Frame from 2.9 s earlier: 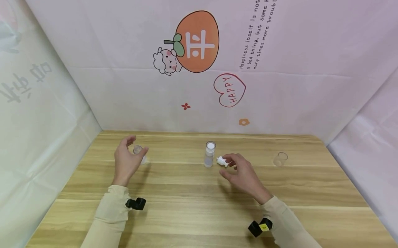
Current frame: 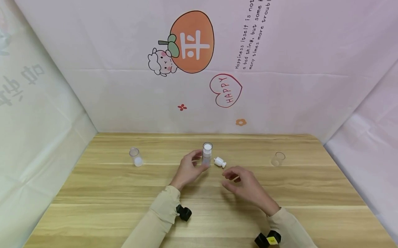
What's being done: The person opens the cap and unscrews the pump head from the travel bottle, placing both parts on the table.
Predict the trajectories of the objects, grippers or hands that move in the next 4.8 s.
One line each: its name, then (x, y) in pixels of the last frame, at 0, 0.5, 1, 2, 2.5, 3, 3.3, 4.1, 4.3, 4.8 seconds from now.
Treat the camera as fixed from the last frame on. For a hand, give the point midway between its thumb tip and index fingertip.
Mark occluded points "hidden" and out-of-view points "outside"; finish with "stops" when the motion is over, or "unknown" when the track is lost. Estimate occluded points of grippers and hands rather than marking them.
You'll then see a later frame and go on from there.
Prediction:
clear travel bottle: (206, 161) (206, 161) (206, 160) (200, 163) (199, 168) stops
clear plastic cap: (208, 147) (208, 148) (208, 148) (214, 159) (216, 166) stops
white pump head: (207, 149) (207, 150) (207, 151) (212, 160) (212, 166) (215, 169) stops
left hand: (210, 158) (212, 157) (212, 157) (210, 163) (210, 168) stops
right hand: (227, 180) (228, 183) (228, 183) (223, 170) (219, 168) stops

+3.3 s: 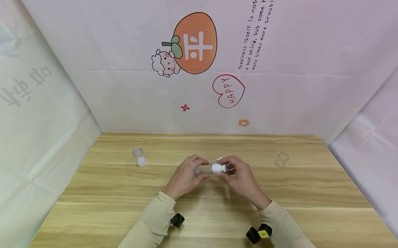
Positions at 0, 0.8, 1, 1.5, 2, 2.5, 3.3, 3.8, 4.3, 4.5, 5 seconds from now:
clear plastic cap: (221, 168) (221, 168) (221, 167) (221, 168) (221, 170) (220, 170) (222, 170) (220, 169) (219, 168) (222, 168) (234, 163)
right hand: (221, 170) (222, 169) (222, 169) (222, 169) (222, 172) (221, 172) (223, 171) (222, 171) (222, 171) (223, 170) (231, 163)

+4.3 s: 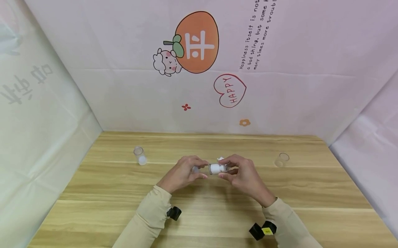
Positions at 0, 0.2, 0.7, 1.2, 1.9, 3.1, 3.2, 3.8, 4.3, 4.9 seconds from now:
clear plastic cap: (220, 168) (222, 168) (234, 163) (246, 160) (254, 160) stops
right hand: (223, 170) (223, 170) (232, 162) (241, 159) (250, 158) (255, 159) (256, 159) (255, 160) (255, 159) (254, 156)

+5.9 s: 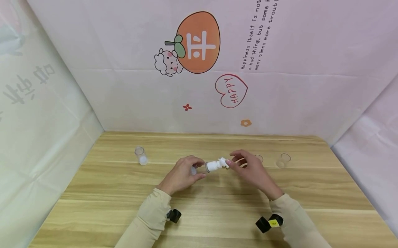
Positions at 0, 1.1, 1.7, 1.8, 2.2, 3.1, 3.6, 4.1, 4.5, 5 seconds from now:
right hand: (232, 159) (221, 167) stops

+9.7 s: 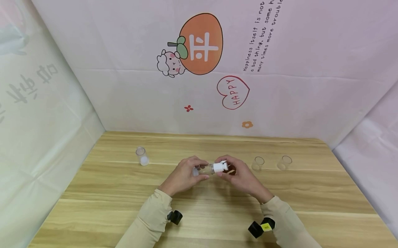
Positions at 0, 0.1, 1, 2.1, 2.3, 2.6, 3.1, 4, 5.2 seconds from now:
clear travel bottle: (203, 170) (202, 170) (192, 164) (181, 160) (181, 160) (180, 161) (180, 160) (178, 158) (175, 157)
white pump head: (220, 167) (220, 167) (221, 168) (205, 165) (203, 166) (200, 166) stops
left hand: (213, 171) (212, 172) (200, 165) (189, 160) (189, 159) (188, 159) (187, 159) (185, 158) (182, 155)
right hand: (220, 170) (221, 169) (222, 169) (207, 166) (205, 167) (203, 167) (202, 166) (202, 163) (206, 165)

